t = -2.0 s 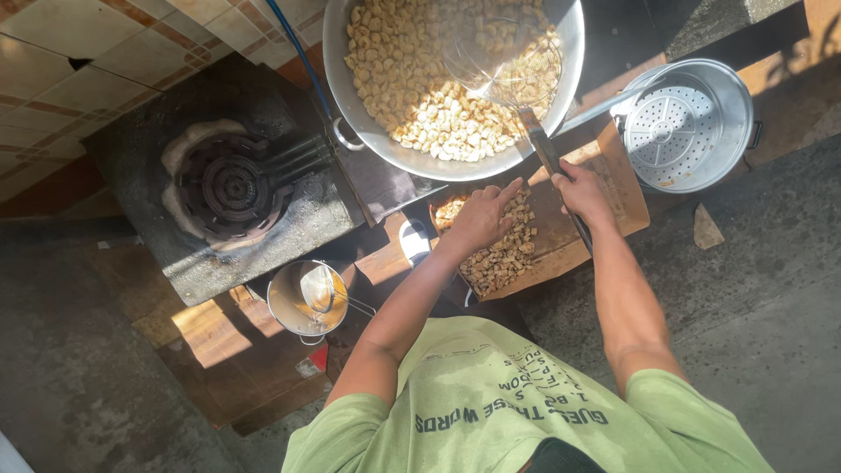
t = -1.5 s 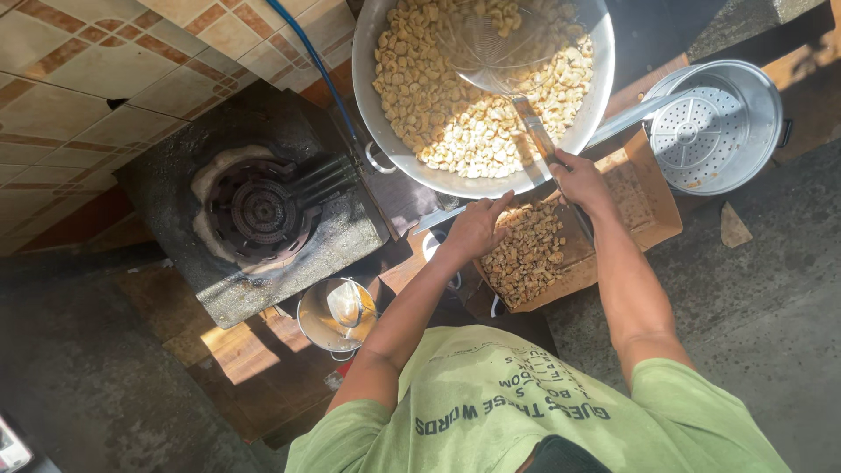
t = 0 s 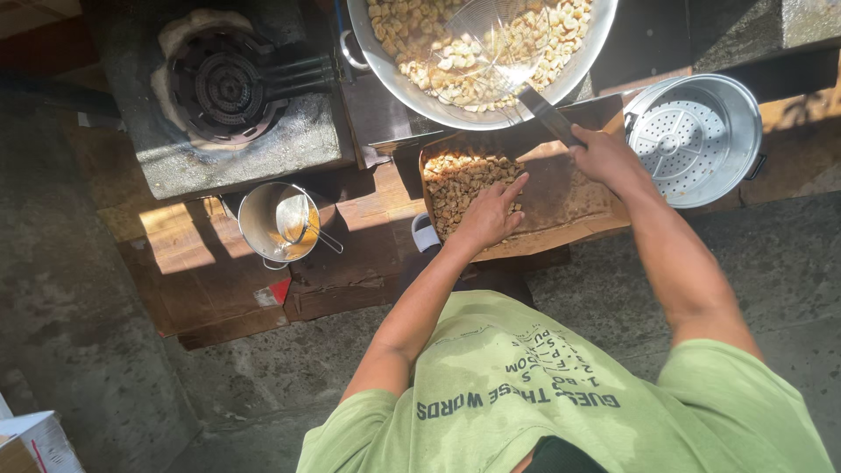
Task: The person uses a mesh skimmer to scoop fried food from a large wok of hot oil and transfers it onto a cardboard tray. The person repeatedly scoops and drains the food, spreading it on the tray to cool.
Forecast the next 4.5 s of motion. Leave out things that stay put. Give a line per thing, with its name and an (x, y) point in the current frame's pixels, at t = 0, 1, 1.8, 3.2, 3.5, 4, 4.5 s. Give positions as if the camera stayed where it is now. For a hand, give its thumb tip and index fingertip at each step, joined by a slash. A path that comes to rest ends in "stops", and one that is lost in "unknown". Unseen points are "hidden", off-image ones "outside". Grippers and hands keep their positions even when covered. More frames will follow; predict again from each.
wire mesh skimmer with long handle: (513, 81) (509, 84) (498, 33) (432, 56) (433, 73) (458, 39) (471, 55)
left hand: (519, 219)/(524, 176) (523, 208)/(515, 165) (522, 201)/(511, 157) (525, 154)/(492, 125) (531, 153)/(499, 124) (542, 143)/(511, 108) (526, 153)/(495, 121)
right hand: (577, 152)/(578, 128) (577, 140)/(572, 116) (545, 98)/(552, 77) (517, 67)/(507, 49) (510, 77)/(501, 60) (538, 53)/(531, 26) (538, 101)/(540, 92)

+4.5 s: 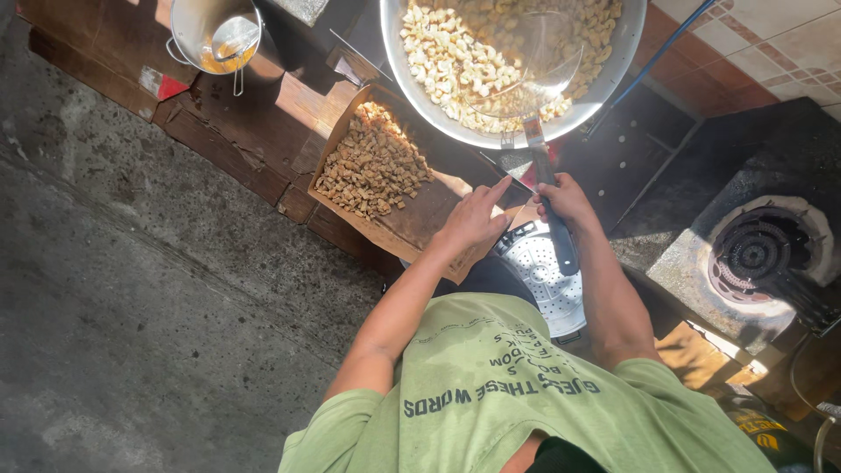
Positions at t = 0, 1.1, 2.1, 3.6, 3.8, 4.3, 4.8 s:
wire mesh skimmer with long handle: (530, 108) (547, 83) (551, 44) (526, 68) (529, 50) (605, 65) (569, 88)
left hand: (506, 220)/(507, 177) (508, 213)/(509, 168) (501, 196)/(494, 150) (505, 215)/(501, 169) (517, 214)/(511, 170) (575, 240)/(570, 195) (537, 225)/(520, 183)
right hand: (539, 189)/(543, 183) (560, 158)/(567, 151) (591, 120)/(604, 110) (557, 137)/(558, 131) (550, 120)/(556, 118) (571, 168)/(591, 150) (537, 163)/(544, 158)

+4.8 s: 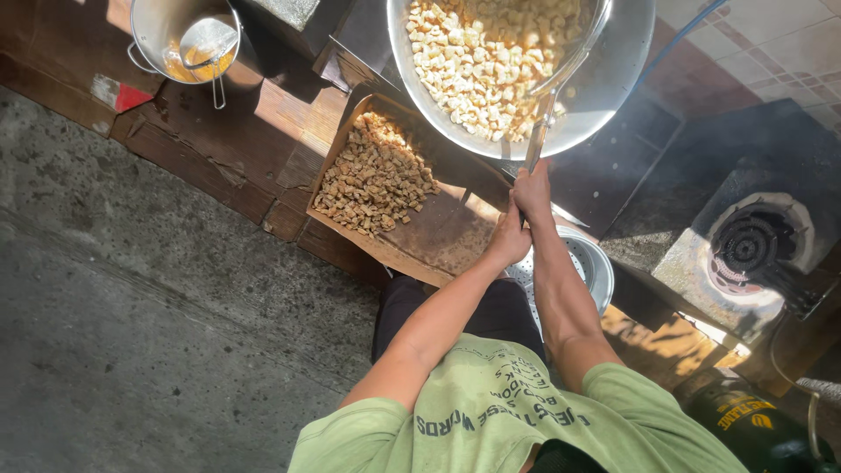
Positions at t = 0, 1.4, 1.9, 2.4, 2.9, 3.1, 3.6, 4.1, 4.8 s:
wire mesh skimmer with long handle: (553, 92) (587, 123) (545, 122) (523, 99) (543, 135) (568, 149) (536, 189) (572, 160) (546, 194)
left hand: (527, 229)/(508, 188) (532, 249)/(530, 221) (476, 235)/(483, 206) (456, 225)/(450, 189) (460, 249)/(471, 209) (468, 264)/(481, 236) (440, 260)/(457, 229) (438, 260)/(456, 225) (428, 271)/(448, 238)
right hand: (524, 168)/(531, 162) (532, 195)/(542, 197) (489, 182)/(499, 187) (465, 168)/(465, 175) (478, 191)/(483, 200) (498, 207)/(504, 213) (470, 211)/(477, 221) (487, 199)/(489, 208) (470, 222)/(472, 231)

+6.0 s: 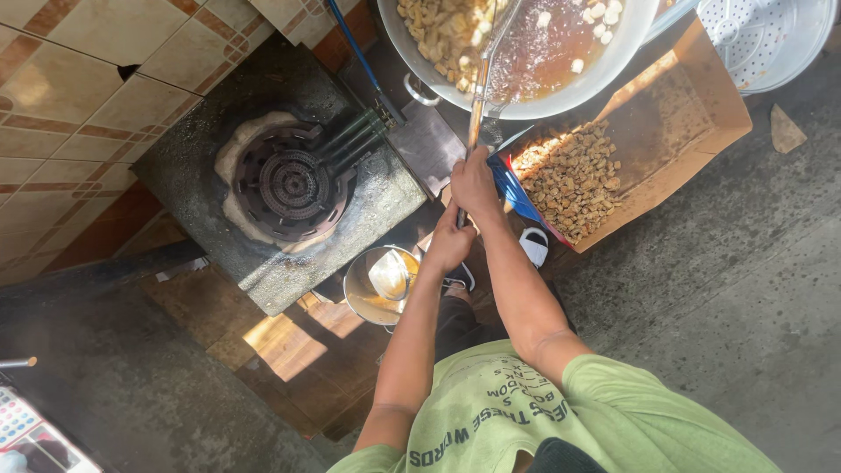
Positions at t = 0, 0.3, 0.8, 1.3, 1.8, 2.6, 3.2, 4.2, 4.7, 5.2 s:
wire mesh skimmer with long handle: (485, 66) (463, 65) (509, 75) (522, 96) (526, 102) (522, 142) (501, 137) (508, 126) (503, 124) (503, 88)
left hand: (470, 228)/(468, 188) (467, 228)/(448, 183) (504, 231)/(490, 199) (511, 266)/(506, 239) (522, 262)/(512, 229) (521, 294)/(509, 244) (480, 245)/(468, 212) (489, 233)/(477, 205) (486, 230)/(473, 203) (488, 222)/(475, 194)
right hand: (461, 160)/(475, 158) (453, 159)/(456, 162) (487, 172)/(497, 173) (497, 208)/(510, 200) (506, 207)/(519, 201) (505, 236)/(511, 233) (527, 230)/(539, 219) (546, 210)/(564, 193) (540, 213)/(552, 176) (540, 165)/(547, 145)

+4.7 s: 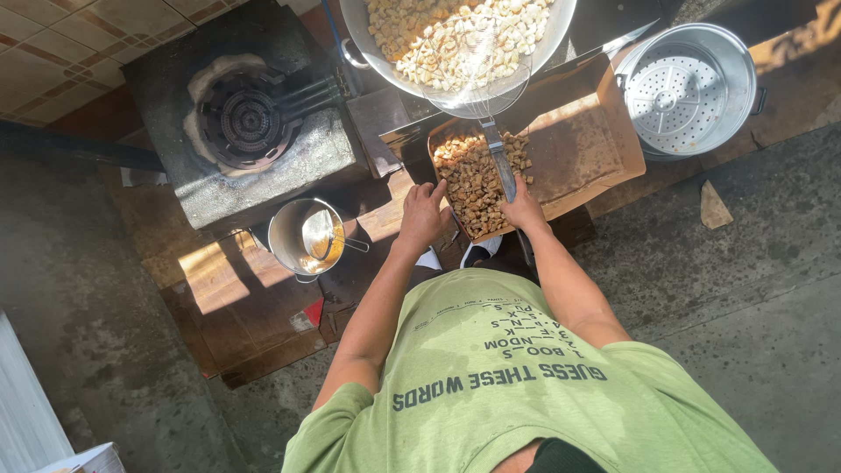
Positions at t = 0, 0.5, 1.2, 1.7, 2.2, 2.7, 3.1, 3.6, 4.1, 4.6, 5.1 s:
wire mesh skimmer with long handle: (485, 113) (492, 75) (488, 0) (454, 21) (443, 51) (459, 64) (478, 46) (487, 18) outside (445, 0) (422, 7)
left hand: (450, 210)/(443, 181) (455, 201)/(447, 170) (448, 168)/(446, 134) (430, 157)/(425, 125) (435, 163)/(428, 131) (445, 158)/(438, 128) (448, 160)/(442, 130) (453, 145)/(451, 112) (434, 131)/(433, 96) (435, 122)/(430, 88) (448, 116)/(438, 87)
right hand: (503, 208)/(521, 175) (513, 158)/(523, 142) (505, 73)/(515, 60) (492, 101)/(500, 87) (511, 118)/(512, 100) (515, 125)/(514, 105) (530, 117)/(537, 95) (515, 94)/(525, 80) (501, 64)/(513, 52) (503, 72)/(510, 56) (490, 52)/(491, 32)

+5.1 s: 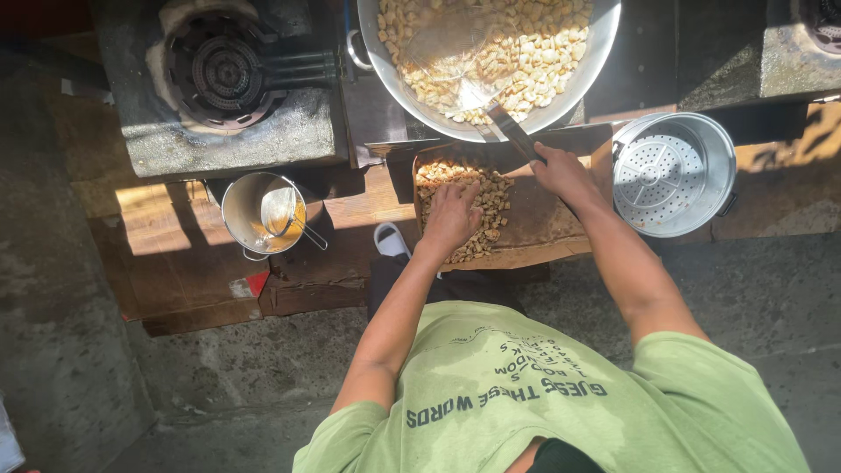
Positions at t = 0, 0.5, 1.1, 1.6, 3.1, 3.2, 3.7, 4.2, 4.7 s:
wire mesh skimmer with long handle: (484, 100) (509, 87) (510, 68) (503, 39) (419, 64) (417, 72) (421, 87) (453, 56) (488, 15)
left hand: (479, 211)/(478, 181) (483, 211)/(482, 183) (486, 207)/(476, 178) (491, 201)/(484, 170) (485, 187)/(465, 165) (489, 189)/(469, 167) (491, 182)/(472, 159) (498, 180)/(482, 155) (499, 166)/(485, 138)
right hand: (534, 165)/(538, 144) (559, 142)/(563, 123) (573, 123)/(577, 100) (543, 107)/(551, 86) (498, 81)/(494, 60) (491, 96)/(487, 77) (495, 102)/(489, 85) (530, 73)/(525, 50) (559, 61)/(561, 39)

